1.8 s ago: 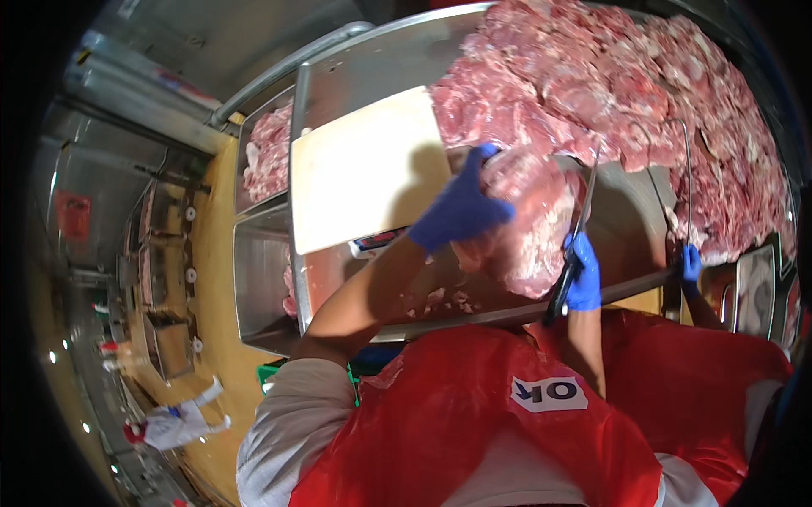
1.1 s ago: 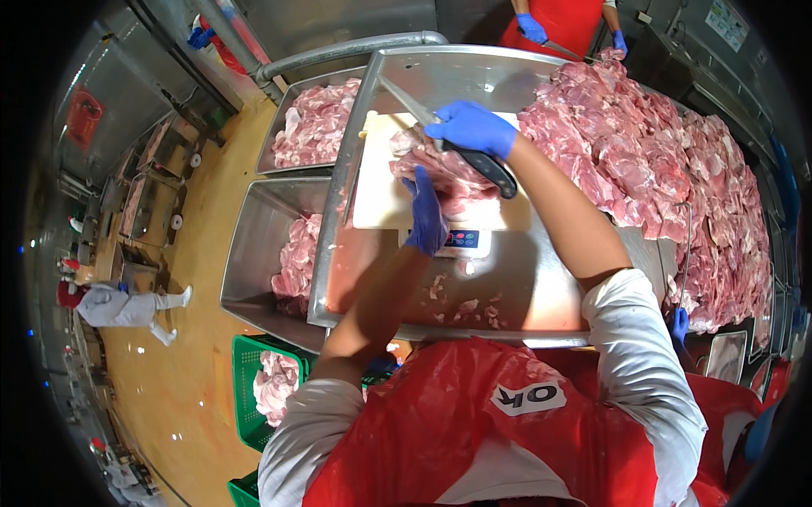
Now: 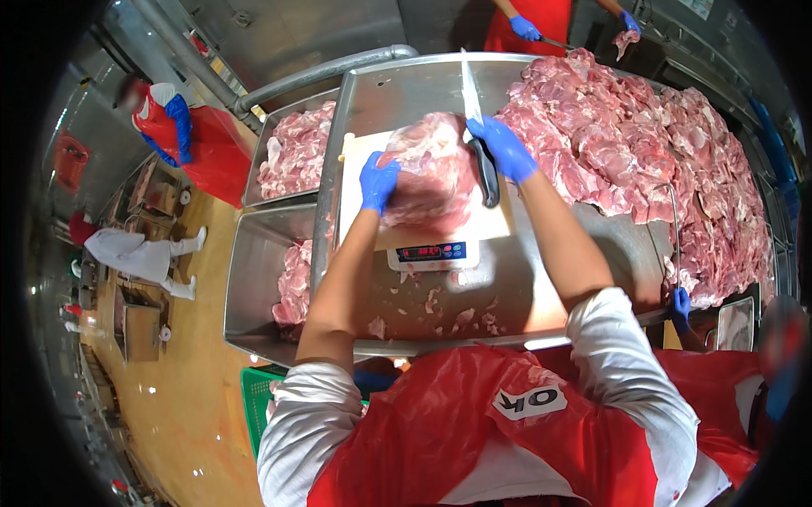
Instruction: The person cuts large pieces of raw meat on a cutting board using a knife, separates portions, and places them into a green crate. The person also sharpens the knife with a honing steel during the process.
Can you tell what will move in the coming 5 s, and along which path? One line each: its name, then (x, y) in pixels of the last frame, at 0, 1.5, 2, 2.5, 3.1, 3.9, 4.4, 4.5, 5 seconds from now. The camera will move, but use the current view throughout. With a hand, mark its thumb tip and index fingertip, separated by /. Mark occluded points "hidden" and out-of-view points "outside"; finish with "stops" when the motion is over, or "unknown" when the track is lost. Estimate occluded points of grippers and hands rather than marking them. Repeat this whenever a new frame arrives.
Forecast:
black-handled butcher knife: (476, 127) (449, 265) (412, 200) (414, 245) (336, 215) (521, 246) (503, 209) (498, 212) (463, 224)
large piece of raw meat: (429, 175) (416, 185) (417, 183) (407, 184) (407, 184) (408, 191) (441, 191) (434, 193) (426, 180)
small chunk of meat: hidden hidden (366, 195) (424, 156) (484, 139) hidden hidden hidden hidden
left hand: (398, 163)/(391, 154) (361, 234)/(365, 227) (385, 208)/(381, 195) (435, 168)/(427, 168) (499, 191)/(473, 161) (354, 143)/(357, 144) (439, 168)/(441, 136) (427, 166)/(415, 128) (413, 149)/(443, 128)
right hand: (470, 121)/(466, 131) (468, 281)/(472, 271) (410, 240)/(414, 236) (418, 248)/(416, 232) (329, 230)/(338, 237) (510, 251)/(506, 254) (495, 209)/(488, 204) (490, 212)/(485, 211) (459, 225)/(452, 227)

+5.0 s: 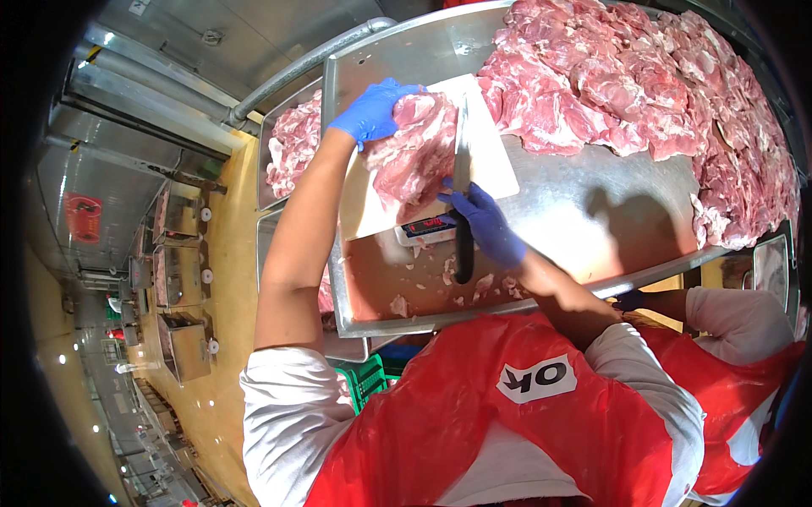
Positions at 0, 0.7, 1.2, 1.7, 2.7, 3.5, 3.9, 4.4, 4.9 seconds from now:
black-handled butcher knife: (462, 188) (459, 128) (454, 172) (514, 186) (430, 184) (518, 235) (557, 260) (575, 277) (572, 270)
large piece of raw meat: (412, 150) (424, 155) (409, 165) (414, 157) (413, 166) (416, 155) (416, 155) (416, 155) (424, 151)
pink meat trimming: hidden hidden hidden hidden hidden (392, 65) (201, 101) hidden hidden
left hand: (395, 119)/(423, 91) (413, 115)/(403, 104) (418, 91)/(406, 89) (378, 150)/(367, 130) (385, 109)/(384, 122) (344, 51)/(326, 69) (167, 108)/(164, 103) (357, 109)/(358, 110) (410, 139)/(407, 113)
right hand: (457, 190)/(450, 193) (451, 118)/(453, 139) (424, 146)/(435, 165) (506, 194)/(506, 201) (414, 195)/(413, 196) (403, 252)/(401, 265) (551, 255)/(549, 269) (574, 277)/(568, 288) (573, 269)/(567, 278)

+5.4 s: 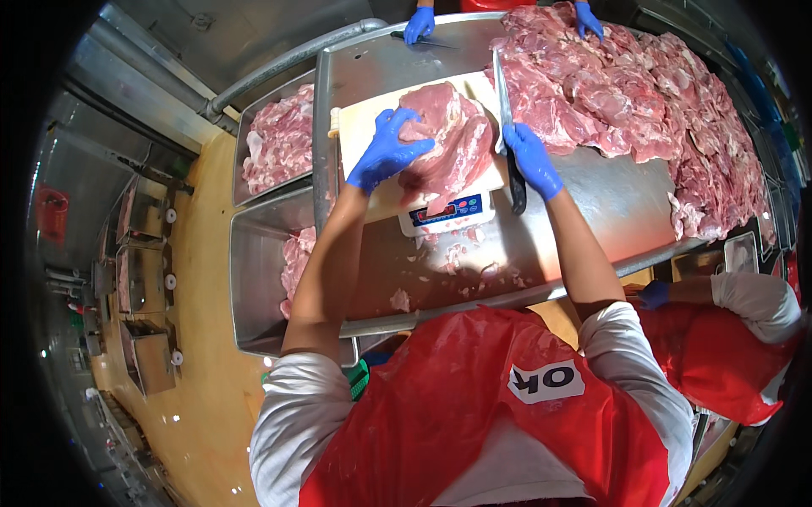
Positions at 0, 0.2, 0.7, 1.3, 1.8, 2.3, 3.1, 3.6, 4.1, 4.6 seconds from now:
black-handled butcher knife: (507, 129) (493, 120) (526, 153) (477, 123) (510, 126) (468, 119) (481, 120) (497, 166) (463, 157) (501, 163)
large piece of raw meat: (444, 142) (446, 137) (446, 143) (427, 141) (433, 143) (432, 143) (428, 140) (431, 139) (434, 140) (440, 144)
left hand: (425, 145)/(414, 122) (426, 139)/(422, 110) (442, 145)/(435, 103) (411, 155)/(442, 109) (400, 140)/(431, 132) (426, 142)/(393, 129) (411, 128)/(422, 99) (418, 109)/(443, 94) (417, 113)/(448, 95) (424, 120)/(449, 94)
right hand: (505, 128)/(501, 139) (490, 116)/(484, 131) (525, 151)/(514, 161) (479, 119)/(476, 134) (510, 120)/(495, 126) (465, 116)/(460, 129) (483, 118)/(471, 124) (508, 176)/(506, 165) (479, 161)/(478, 154) (508, 166)/(505, 161)

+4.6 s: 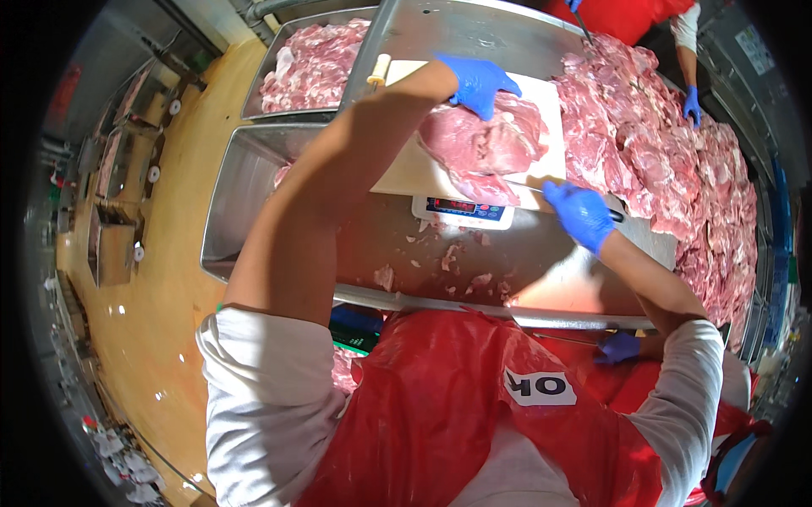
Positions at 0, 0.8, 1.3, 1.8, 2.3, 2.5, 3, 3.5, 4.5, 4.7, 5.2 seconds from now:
black-handled butcher knife: (539, 189) (505, 133) (568, 139) (543, 119) (533, 170) (521, 123) (515, 154) (545, 195) (514, 202) (497, 191) (465, 193)
large piece of raw meat: (485, 142) (460, 120) (445, 108) (471, 108) (485, 114) (492, 128) (466, 115) (450, 123) (439, 128) (440, 128) (397, 140)
long fatty strip of meat: hidden hidden hidden hidden hidden hidden (456, 96) (400, 72) (468, 69) (394, 21) (191, 49)
left hand: (482, 114)/(516, 97) (473, 168)/(441, 163) (411, 80)/(412, 86) (473, 66)/(468, 50) (490, 56)/(478, 43) (512, 53)/(501, 45) (488, 41)/(478, 40) (412, 16)/(410, 15) outside outside (130, 13)/(139, 12)
right hand: (546, 195)/(544, 189) (504, 140)/(505, 155) (568, 144)/(563, 159) (542, 118)/(536, 121) (524, 159)/(527, 174) (500, 115)/(500, 126) (507, 163)/(516, 166) (544, 192)/(550, 200) (509, 204)/(523, 214) (492, 202)/(496, 210) (481, 206)/(481, 201)

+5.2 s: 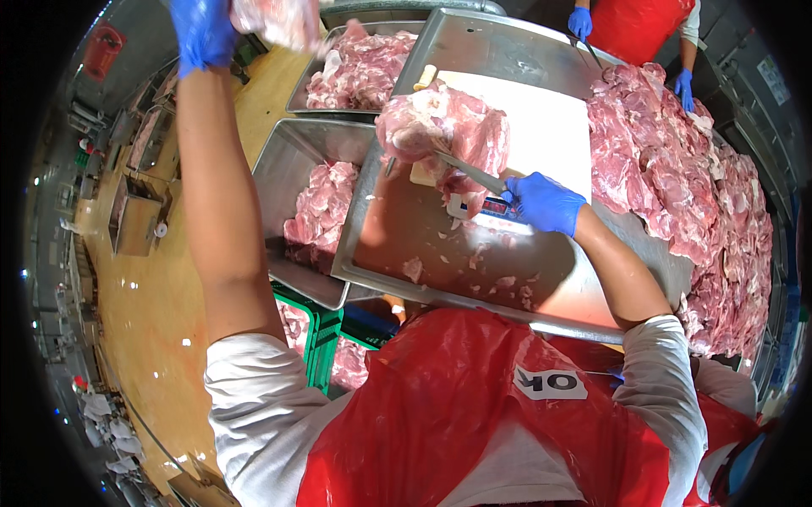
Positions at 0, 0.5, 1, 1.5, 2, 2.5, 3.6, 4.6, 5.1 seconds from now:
black-handled butcher knife: (501, 188) (521, 193) (516, 199) (549, 158) (574, 202) (588, 189) (527, 188) (538, 232) (505, 160)
large piece of raw meat: (444, 137) (444, 137) (444, 137) (481, 138) (538, 146) (530, 143) (527, 132) (531, 139) (534, 135)
long fatty strip of meat: (279, 19) (297, 67) hidden hidden hidden hidden hidden hidden hidden
left hand: outside (270, 47)/(276, 55) (326, 19)/(318, 16) (467, 123)/(473, 97) (537, 123)/(545, 107) (526, 108)/(532, 99) (463, 102)/(471, 99) (475, 163)/(473, 157) (474, 170)/(471, 163)
right hand: (515, 200)/(515, 197) (528, 205)/(535, 205) (527, 209)/(531, 211) (554, 158)/(538, 156) (578, 198)/(565, 196) (582, 194)/(572, 200) (534, 213)/(538, 213) (546, 251)/(551, 242) (511, 189)/(518, 181)

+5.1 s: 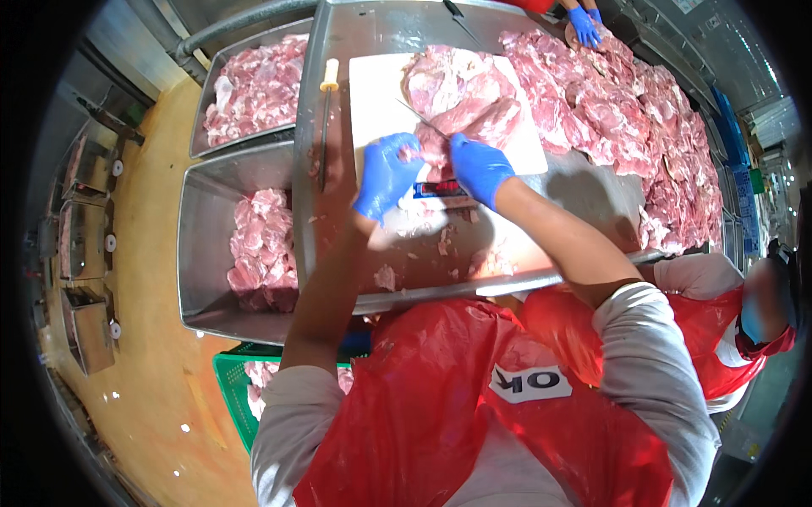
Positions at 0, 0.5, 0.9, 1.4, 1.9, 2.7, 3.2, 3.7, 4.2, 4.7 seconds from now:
black-handled butcher knife: (447, 138) (446, 147) (523, 224) (570, 196) (535, 170) (536, 148) (535, 129) (474, 96) (456, 108) (454, 141)
large piece of raw meat: (463, 104) (454, 110) (453, 110) (453, 110) (443, 114) (488, 117) (468, 115) (448, 117) (459, 100) (445, 99)
short strip of meat: hidden (399, 156) (340, 192) hidden hidden hidden hidden hidden hidden hidden
left hand: (421, 159)/(416, 153) (382, 163)/(383, 156) (307, 167)/(312, 162) (302, 37)/(303, 30) (440, 77)/(437, 67) (489, 127)/(502, 97) (465, 101)/(465, 90) (444, 99)/(435, 94) (445, 85)/(437, 85) (429, 74)/(421, 74)
right hand: (463, 166)/(466, 156) (467, 166)/(469, 165) (535, 239)/(534, 225) (560, 205)/(559, 209) (528, 180)/(519, 182) (534, 141)/(518, 135) (528, 133)/(521, 143) (463, 96)/(460, 106) (448, 108)/(450, 126) (435, 129)/(445, 142)

